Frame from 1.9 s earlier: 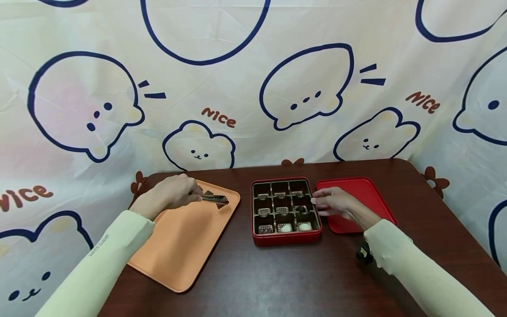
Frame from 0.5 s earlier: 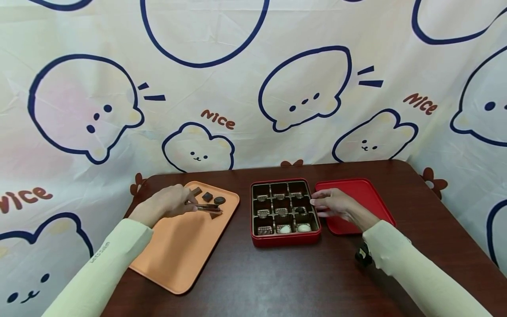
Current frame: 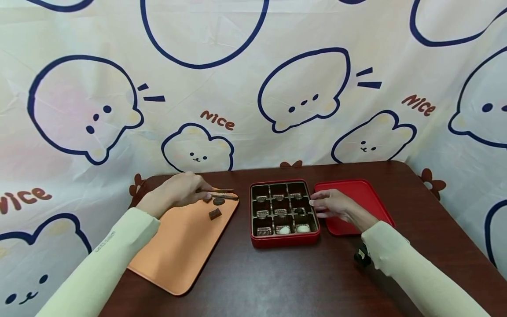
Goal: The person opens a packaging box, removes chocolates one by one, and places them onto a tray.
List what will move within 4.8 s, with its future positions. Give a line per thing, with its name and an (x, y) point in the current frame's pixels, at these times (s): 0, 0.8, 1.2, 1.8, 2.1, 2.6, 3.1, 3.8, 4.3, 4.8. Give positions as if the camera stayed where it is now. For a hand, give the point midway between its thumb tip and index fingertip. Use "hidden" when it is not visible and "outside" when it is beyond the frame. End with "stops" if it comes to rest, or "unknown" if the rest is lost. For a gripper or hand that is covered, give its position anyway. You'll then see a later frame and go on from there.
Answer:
metal tongs: (220, 194) (261, 196) (272, 197) (287, 198) (289, 200) (291, 200) (293, 201) (296, 202) stops
left hand: (207, 196) (244, 197) (259, 196) (274, 196) (277, 198) (279, 200) (279, 201) (283, 200) stops

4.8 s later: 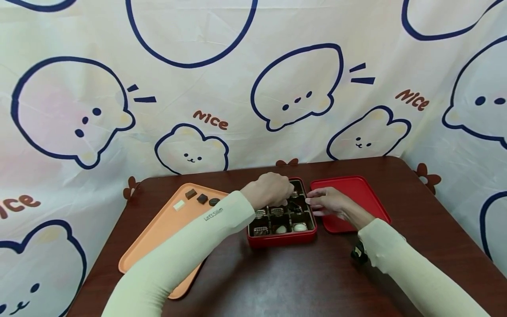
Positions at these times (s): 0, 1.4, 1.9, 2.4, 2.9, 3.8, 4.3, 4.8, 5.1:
metal tongs: (292, 202) (278, 183) (261, 180) (232, 175) (208, 178) (189, 191) (183, 203) (182, 207) (182, 209)
round dark chocolate: (297, 208) (289, 189) (273, 185) (244, 178) (221, 179) (201, 193) (196, 204) (194, 209) (194, 210)
left hand: (277, 203) (264, 186) (244, 184) (216, 180) (195, 179) (173, 196) (168, 207) (167, 211) (167, 212)

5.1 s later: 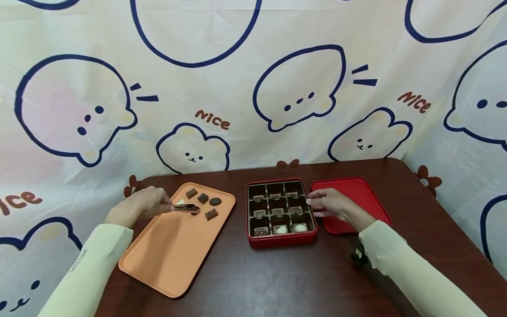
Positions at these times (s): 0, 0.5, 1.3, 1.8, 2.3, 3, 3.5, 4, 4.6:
metal tongs: (183, 208) (192, 196) (235, 207) (245, 218) (247, 223) (249, 223) (252, 225) stops
left hand: (168, 211) (179, 199) (218, 211) (230, 221) (231, 226) (233, 226) (241, 226) (241, 227) (241, 223)

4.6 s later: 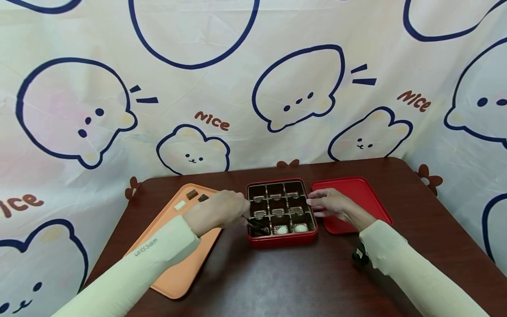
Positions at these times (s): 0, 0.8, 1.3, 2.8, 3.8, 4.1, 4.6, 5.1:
metal tongs: (253, 225) (249, 209) (238, 200) (181, 192) (163, 210) (161, 211) (158, 215) (157, 218)
rectangular brown chocolate: (263, 229) (262, 214) (252, 203) (194, 191) (175, 212) (173, 214) (170, 218) (169, 220)
left hand: (241, 223) (231, 214) (216, 206) (166, 196) (145, 214) (143, 216) (140, 220) (141, 223)

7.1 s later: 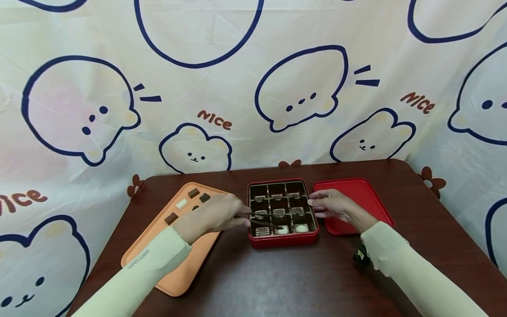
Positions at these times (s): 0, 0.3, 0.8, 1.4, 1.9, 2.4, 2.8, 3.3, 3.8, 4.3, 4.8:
metal tongs: (260, 218) (265, 222) (268, 222) (270, 223) (273, 223) (274, 225) (274, 226) (274, 224) (271, 217) (266, 212) (258, 198)
round white chocolate: (283, 230) (283, 230) (283, 230) (283, 230) (283, 230) (283, 230) (284, 229) (284, 226) (283, 220) (279, 214) (272, 199)
left hand: (245, 219) (248, 222) (251, 224) (253, 224) (257, 225) (259, 223) (259, 225) (257, 222) (253, 220) (246, 217) (238, 205)

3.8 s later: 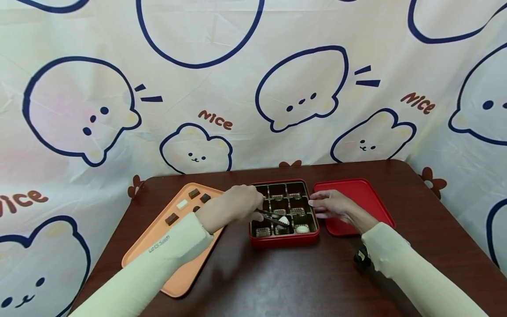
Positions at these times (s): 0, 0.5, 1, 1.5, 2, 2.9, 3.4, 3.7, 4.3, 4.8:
metal tongs: (272, 217) (267, 212) (259, 198) (244, 192) (223, 194) (198, 206) (186, 212) (182, 215) (176, 217) (173, 219)
round white chocolate: (284, 220) (280, 214) (272, 199) (257, 193) (238, 194) (213, 204) (201, 210) (196, 213) (191, 216) (188, 217)
left hand: (254, 220) (247, 217) (239, 205) (221, 201) (204, 202) (180, 214) (170, 220) (167, 223) (161, 224) (158, 226)

